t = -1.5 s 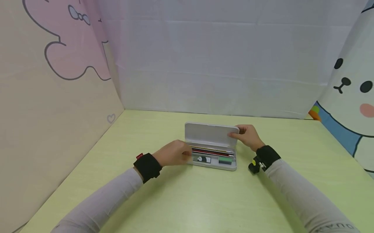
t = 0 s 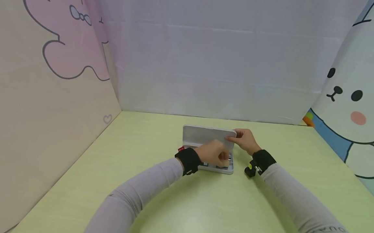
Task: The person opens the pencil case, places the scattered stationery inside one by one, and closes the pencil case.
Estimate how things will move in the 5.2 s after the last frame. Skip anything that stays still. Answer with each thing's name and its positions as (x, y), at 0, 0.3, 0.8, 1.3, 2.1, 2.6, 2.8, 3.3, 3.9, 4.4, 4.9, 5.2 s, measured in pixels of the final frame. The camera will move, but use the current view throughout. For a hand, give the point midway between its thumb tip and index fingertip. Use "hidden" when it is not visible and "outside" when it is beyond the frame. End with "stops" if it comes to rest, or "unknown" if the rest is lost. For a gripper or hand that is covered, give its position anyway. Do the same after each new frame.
left hand: (226, 163) (226, 164) (225, 165) (225, 166) (213, 158) (191, 146) (183, 143) (187, 131) (191, 130) (192, 130) (193, 140) (192, 154)
right hand: (226, 137) (226, 137) (226, 137) (226, 137) (226, 137) (226, 137) (226, 137) (227, 136) (226, 135) (224, 133) (224, 142) (222, 153)

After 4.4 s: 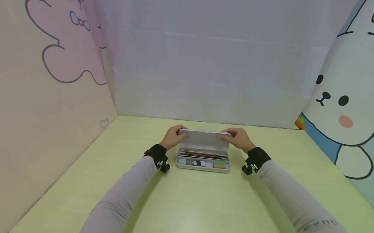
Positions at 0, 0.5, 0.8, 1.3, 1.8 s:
left hand: (189, 133) (190, 143) (189, 156) (189, 158) (189, 151)
right hand: (220, 136) (220, 144) (218, 156) (218, 161) (217, 154)

